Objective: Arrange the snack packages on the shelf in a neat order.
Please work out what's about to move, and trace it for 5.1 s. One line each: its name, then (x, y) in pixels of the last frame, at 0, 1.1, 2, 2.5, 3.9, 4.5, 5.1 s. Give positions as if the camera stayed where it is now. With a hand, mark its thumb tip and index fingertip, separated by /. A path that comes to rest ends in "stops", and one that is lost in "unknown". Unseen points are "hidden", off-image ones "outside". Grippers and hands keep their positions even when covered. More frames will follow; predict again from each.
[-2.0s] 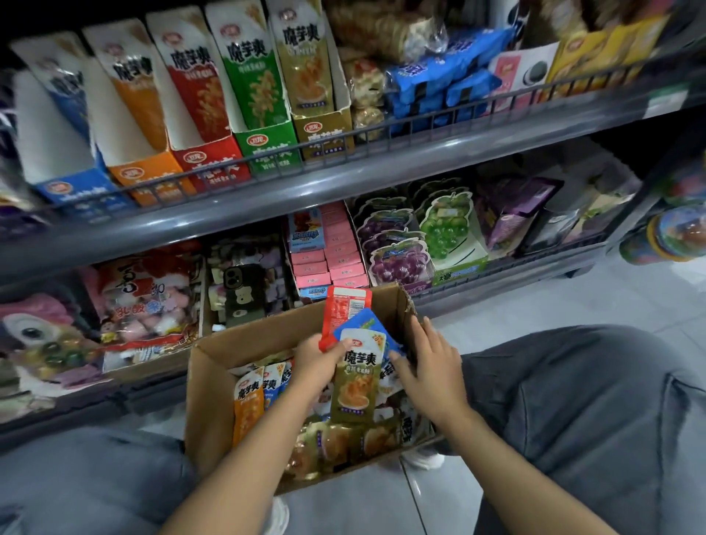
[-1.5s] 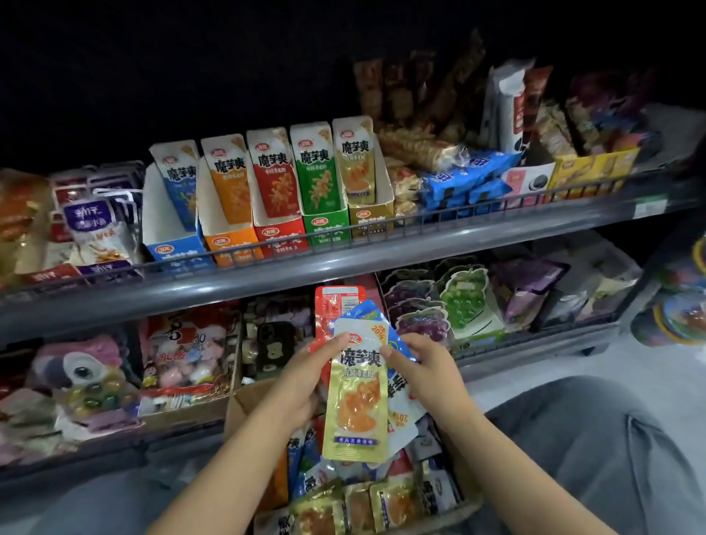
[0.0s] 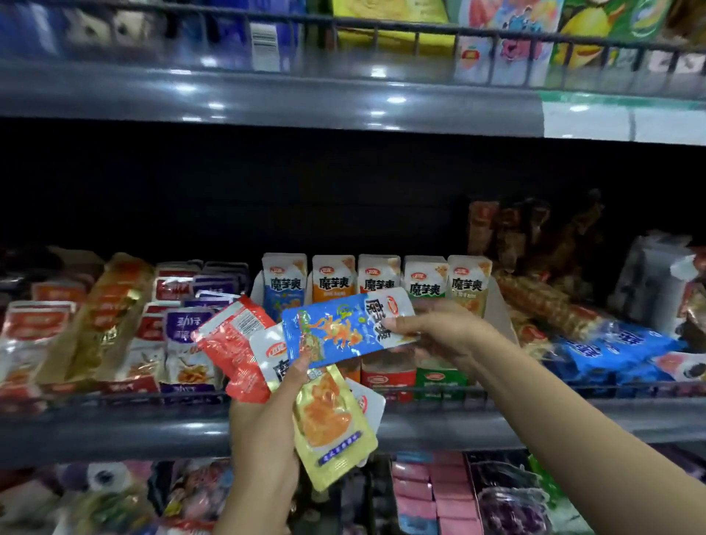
gold konjac snack packet: (319, 408) (234, 392) (359, 390) (478, 293) (561, 284) stops
blue konjac snack packet: (347, 327) (286, 296) stops
pair of red konjac snack packets: (239, 347) (208, 353) (314, 362) (375, 402) (446, 383) (468, 417) (460, 384)
left hand: (308, 360)/(295, 345) (269, 365)/(257, 353) (357, 389)/(351, 372) (381, 371)/(377, 366) (462, 355)/(438, 342) (483, 413)/(454, 372) (412, 387)/(414, 387)
right hand: (378, 329)/(383, 321) (286, 271)/(294, 249) (371, 353)/(368, 348) (488, 266)/(494, 253) (468, 303)/(456, 310) (475, 354)/(471, 354) (543, 303)/(531, 313)

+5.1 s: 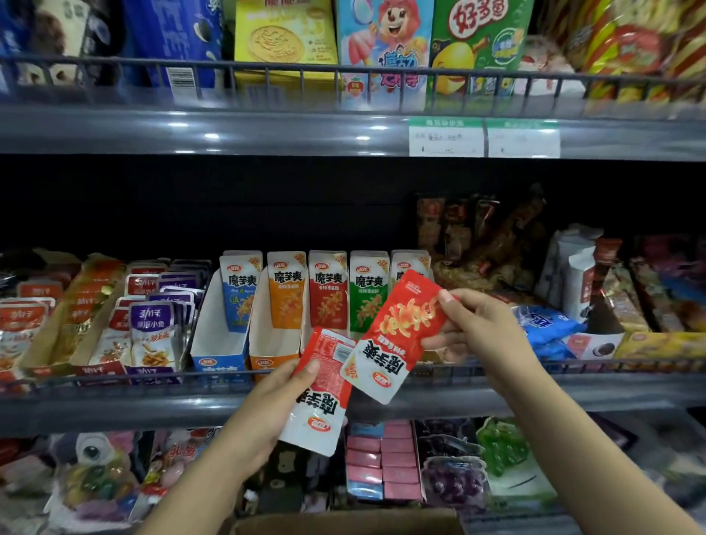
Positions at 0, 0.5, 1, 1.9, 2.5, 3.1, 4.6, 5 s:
pair of red konjac snack packets: (364, 362) (351, 365) (371, 381) (357, 362) (363, 329) (340, 326) (328, 299) (329, 298)
left hand: (322, 364)/(331, 365) (337, 344)/(352, 347) (331, 345)/(358, 354) (340, 344)/(336, 330) (359, 335)/(347, 323) (327, 322)/(338, 311) (323, 274)/(323, 257) (322, 277)/(311, 251)
right hand: (436, 292)/(427, 301) (389, 385)/(377, 374) (399, 376)/(377, 333) (372, 368)/(376, 350) (383, 329)/(382, 311) (343, 338)/(342, 310) (347, 371)/(339, 343) (347, 372)/(339, 342)

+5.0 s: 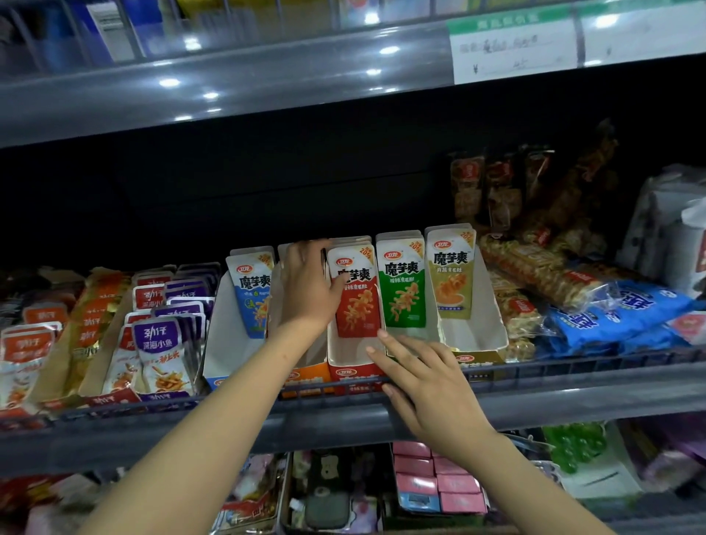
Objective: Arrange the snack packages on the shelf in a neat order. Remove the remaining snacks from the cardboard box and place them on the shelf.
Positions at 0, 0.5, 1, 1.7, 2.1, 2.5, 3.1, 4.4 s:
green konjac snack packet: hidden hidden hidden outside outside outside outside (405, 504)
blue konjac snack packet: hidden hidden hidden outside outside outside outside (484, 486)
left hand: (345, 269)/(327, 240) (347, 355)/(335, 320) outside/(408, 487) outside outside outside outside (419, 503)/(435, 481)
right hand: (386, 383)/(372, 347) (382, 392)/(382, 362) outside/(471, 525) outside outside outside outside (490, 484)/(488, 468)

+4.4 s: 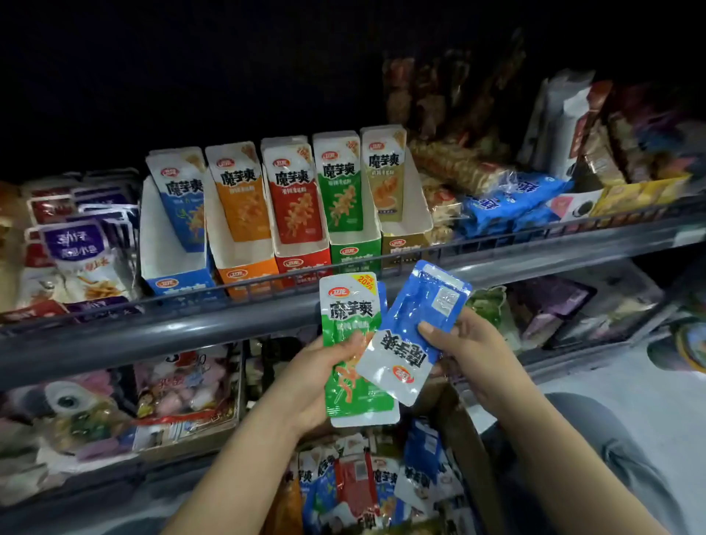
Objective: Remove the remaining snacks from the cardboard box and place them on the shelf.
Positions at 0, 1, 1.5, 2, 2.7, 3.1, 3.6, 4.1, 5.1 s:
green konjac snack packet: (353, 351) (282, 290) (242, 275) (171, 289) (194, 271) (274, 251) (355, 164) (344, 183) (342, 188)
blue konjac snack packet: (414, 333) (323, 260) (295, 241) (184, 164) (174, 188) stops
blue konjac snack packet: (381, 300) (299, 341) (269, 329) (193, 257) (134, 269) (220, 265) (276, 269) (277, 267) (187, 214)
left hand: (365, 343)/(376, 332) (301, 277)/(308, 255) (265, 268)/(257, 244) (166, 272)/(170, 248) (182, 264)/(171, 244) (240, 257)/(236, 240) (275, 252)/(277, 236) (274, 252)/(269, 230) (187, 236)/(143, 197)
right hand: (418, 326)/(417, 317) (333, 265)/(323, 233) (309, 222)/(319, 202) (181, 131)/(187, 88) (168, 160)/(170, 156) (250, 214)/(258, 200) (349, 135)/(366, 122) (339, 144)/(341, 127) (194, 202)/(175, 172)

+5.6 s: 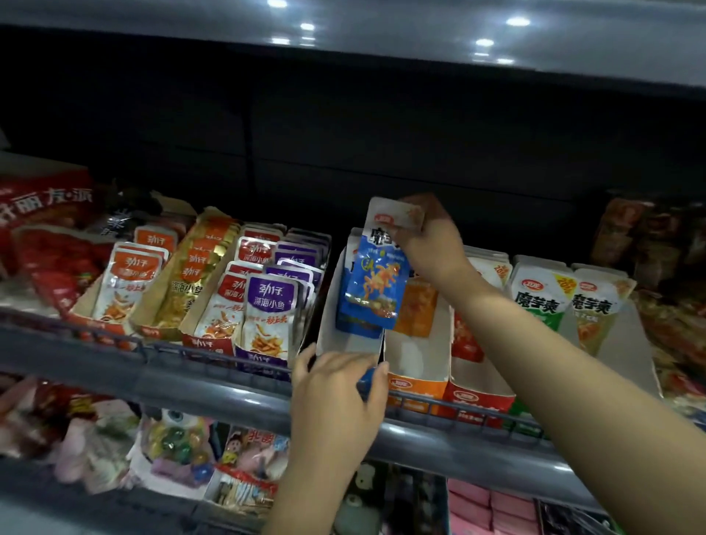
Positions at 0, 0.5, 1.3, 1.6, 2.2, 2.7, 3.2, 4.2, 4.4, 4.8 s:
blue konjac snack packet: (382, 263) (363, 294) stops
left hand: (384, 364)/(385, 365) (382, 373)/(379, 360) outside outside outside outside outside outside outside outside
right hand: (389, 225)/(401, 203) (370, 255)/(376, 243) outside outside outside outside outside outside outside outside

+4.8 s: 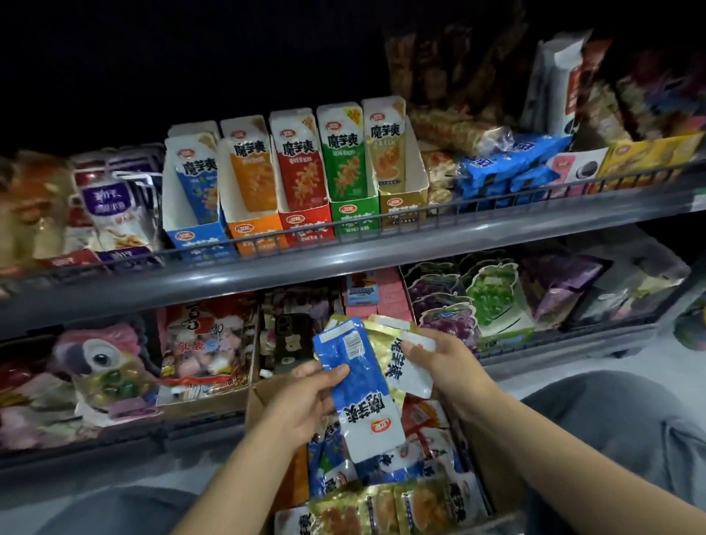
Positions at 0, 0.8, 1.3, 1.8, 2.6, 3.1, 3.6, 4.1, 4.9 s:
blue konjac snack packet: (359, 389) (319, 380) (300, 363) (308, 363) (330, 373) (314, 360) (301, 338) (318, 292) (338, 224)
pair of gold konjac snack packets: (395, 353) (394, 346) (356, 360) (350, 358) (321, 342) (349, 356) (346, 338) (377, 272) (380, 177)
left hand: (350, 376)/(350, 368) (319, 352)/(339, 343) (331, 367)/(322, 343) (341, 364)/(324, 337) (335, 339)/(337, 335) (334, 348)/(335, 330) (341, 334)/(327, 312) (345, 262)/(341, 251) (355, 204)/(347, 185)
right hand: (399, 341)/(394, 337) (415, 326)/(402, 324) (390, 354)/(400, 366) (362, 362)/(356, 361) (354, 363)/(336, 358) (363, 373)/(343, 334) (354, 359)/(364, 323) (400, 279)/(389, 254) (401, 167)/(399, 158)

